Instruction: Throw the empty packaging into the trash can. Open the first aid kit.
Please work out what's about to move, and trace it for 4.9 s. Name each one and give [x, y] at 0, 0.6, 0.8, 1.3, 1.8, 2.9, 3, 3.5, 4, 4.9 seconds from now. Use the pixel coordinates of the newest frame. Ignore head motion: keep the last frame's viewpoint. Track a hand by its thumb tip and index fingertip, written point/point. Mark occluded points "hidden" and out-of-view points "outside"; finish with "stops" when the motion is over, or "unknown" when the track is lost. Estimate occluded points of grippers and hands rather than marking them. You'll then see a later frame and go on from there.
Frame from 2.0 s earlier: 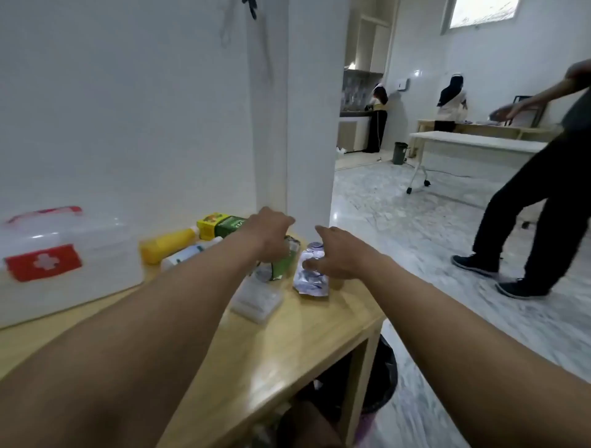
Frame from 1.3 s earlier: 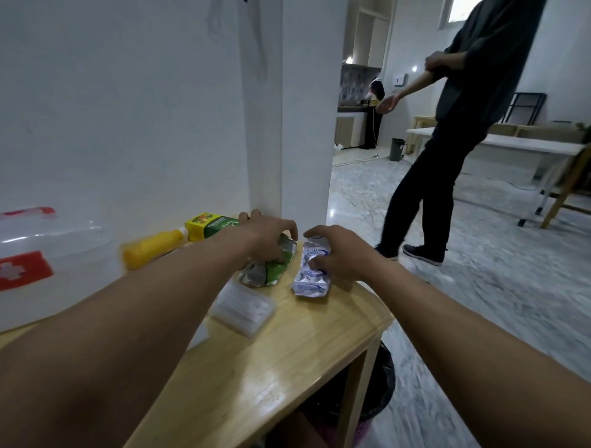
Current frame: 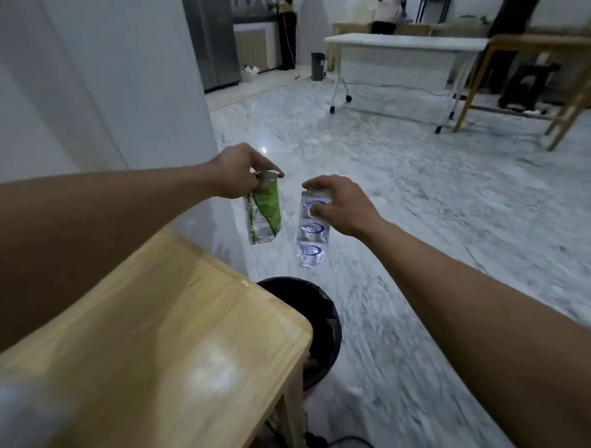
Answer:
green foil packet: [263, 209] [266, 277] [273, 329] hidden hidden hidden hidden hidden hidden hidden
silver and blue foil strip: [313, 229] [299, 290] [295, 300] hidden hidden hidden hidden hidden hidden hidden
left hand: [268, 187]/[281, 176] [275, 257]/[288, 249] [274, 259]/[285, 244] [250, 205]/[246, 185] outside unknown
right hand: [317, 211]/[305, 188] [305, 272]/[298, 256] [305, 281]/[300, 265] [273, 209]/[280, 192] outside unknown

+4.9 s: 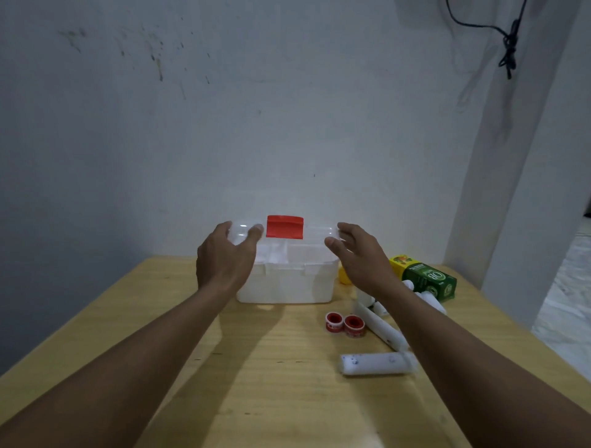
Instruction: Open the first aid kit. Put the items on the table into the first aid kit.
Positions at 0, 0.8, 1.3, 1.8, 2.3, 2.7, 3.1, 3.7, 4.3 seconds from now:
green and yellow carton: [424, 278] [424, 278] [424, 278] [406, 268] [416, 265] [366, 223] [315, 254] [299, 265] [302, 266]
left hand: [256, 224]/[229, 219] [247, 211]/[243, 193] [261, 206]/[246, 193] [295, 263]/[286, 242] [288, 254]/[278, 236] [269, 252]/[264, 239] stops
right hand: [328, 237]/[338, 223] [324, 231]/[338, 198] [329, 220]/[340, 201] [414, 268]/[416, 265] [431, 271]/[430, 267] [389, 216]/[383, 205] [321, 239]/[320, 228] [312, 264]/[309, 258] [311, 252]/[307, 254]

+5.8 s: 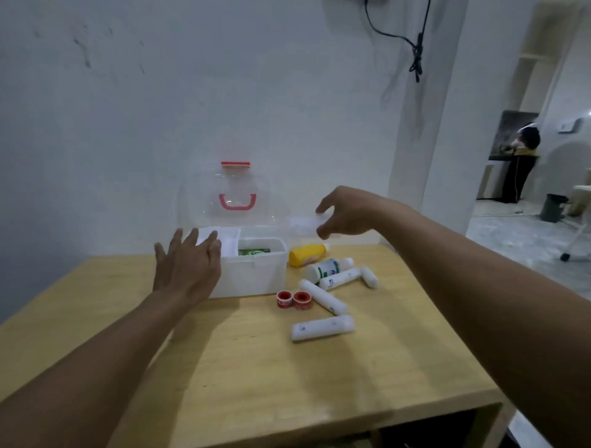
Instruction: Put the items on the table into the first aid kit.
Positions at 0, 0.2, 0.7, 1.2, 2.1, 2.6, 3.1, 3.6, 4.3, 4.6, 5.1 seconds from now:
clear plastic pack: [303, 226] [267, 232] [252, 244] [251, 248] stops
white bottle with green label: [328, 269] [328, 269] [328, 269] [328, 269] [328, 269] [324, 269] [339, 238] [266, 217] [265, 241] stops
left hand: [213, 241]/[212, 230] [211, 244]/[212, 232] [212, 242]/[215, 234] [212, 243]/[216, 236] [231, 242]/[227, 233] [231, 243]/[230, 235] [227, 240]/[225, 229] [226, 242]/[227, 234] [227, 243]/[228, 239] stops
right hand: [317, 233]/[318, 210] [280, 236]/[291, 220] [261, 253]/[267, 236] [242, 227]/[249, 238] [325, 228]/[316, 227] [348, 262]/[338, 253] [343, 216]/[331, 217] [267, 195]/[269, 185] [260, 228]/[265, 215] [302, 216]/[302, 212] [320, 255]/[318, 245]

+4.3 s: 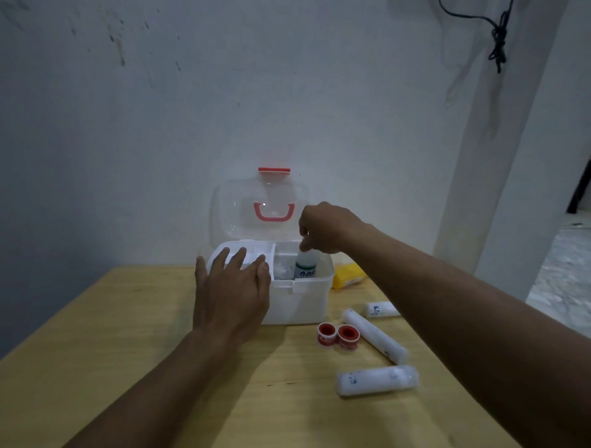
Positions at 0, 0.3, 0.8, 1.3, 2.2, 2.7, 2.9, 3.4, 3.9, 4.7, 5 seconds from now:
yellow bottle with white cap: [348, 275] [348, 275] [350, 272] [347, 224] [312, 264] stops
pair of white gauze rolls: [378, 328] [378, 328] [378, 328] [378, 328] [378, 328] [374, 328] [372, 317] [366, 314] [369, 267] [297, 269] hidden
left hand: [263, 264]/[263, 257] [263, 264]/[262, 258] [261, 265]/[263, 259] [255, 264]/[258, 253] [257, 264]/[257, 252] [256, 263]/[256, 255] [256, 263]/[257, 255] [256, 263]/[257, 254] [246, 259]/[246, 250] [244, 263]/[247, 252] [244, 263]/[247, 253]
right hand: [298, 245]/[303, 229] [346, 232]/[345, 226] [366, 278]/[362, 264] [351, 198]/[357, 197] [315, 238]/[333, 239] [364, 342]/[387, 309] [373, 331]/[380, 303] [367, 315]/[375, 299] [385, 285]/[380, 266] [306, 268]/[299, 252] [307, 243]/[301, 245]

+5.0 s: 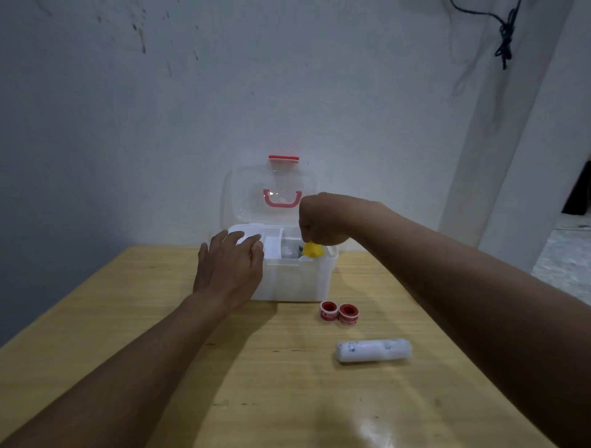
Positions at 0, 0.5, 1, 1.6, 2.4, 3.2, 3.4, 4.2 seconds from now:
large white gauze roll: [374, 350] [374, 350] [374, 350] [363, 345] [294, 249] hidden hidden hidden
small white gauze roll: [425, 296] [425, 296] [410, 309] [387, 330] hidden hidden hidden hidden
left hand: [254, 243]/[256, 234] [255, 242]/[255, 236] [255, 241]/[256, 240] [250, 240]/[253, 262] [254, 242]/[255, 240] [253, 243]/[256, 240] [254, 243]/[257, 241] [244, 242]/[242, 231]
right hand: [313, 226]/[307, 229] [340, 222]/[331, 225] [415, 299]/[414, 289] [374, 361]/[373, 340] [310, 254]/[296, 231] [312, 232]/[295, 233] [316, 244]/[322, 249] [327, 310]/[342, 294]

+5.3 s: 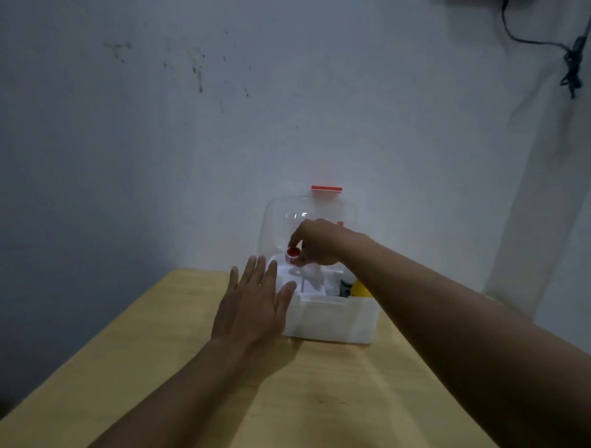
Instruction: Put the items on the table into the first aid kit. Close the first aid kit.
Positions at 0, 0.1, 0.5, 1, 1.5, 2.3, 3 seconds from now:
first aid kit with clear lid: [319, 286] [319, 286] [319, 286] [322, 277] [327, 274] [329, 303] [328, 301]
pair of red tape rolls: [296, 256] [290, 256] [286, 268] stops
left hand: [291, 285]/[276, 255] [291, 284]/[275, 255] [291, 283]/[276, 258] [292, 229]/[285, 217] [297, 192]/[290, 184] [300, 253]/[293, 267] [314, 308]/[293, 260]
right hand: [293, 261]/[290, 248] [287, 261]/[283, 247] [291, 264]/[293, 255] [338, 191]/[338, 183] [360, 190]/[370, 193] [346, 254]/[364, 266] [333, 310]/[361, 262]

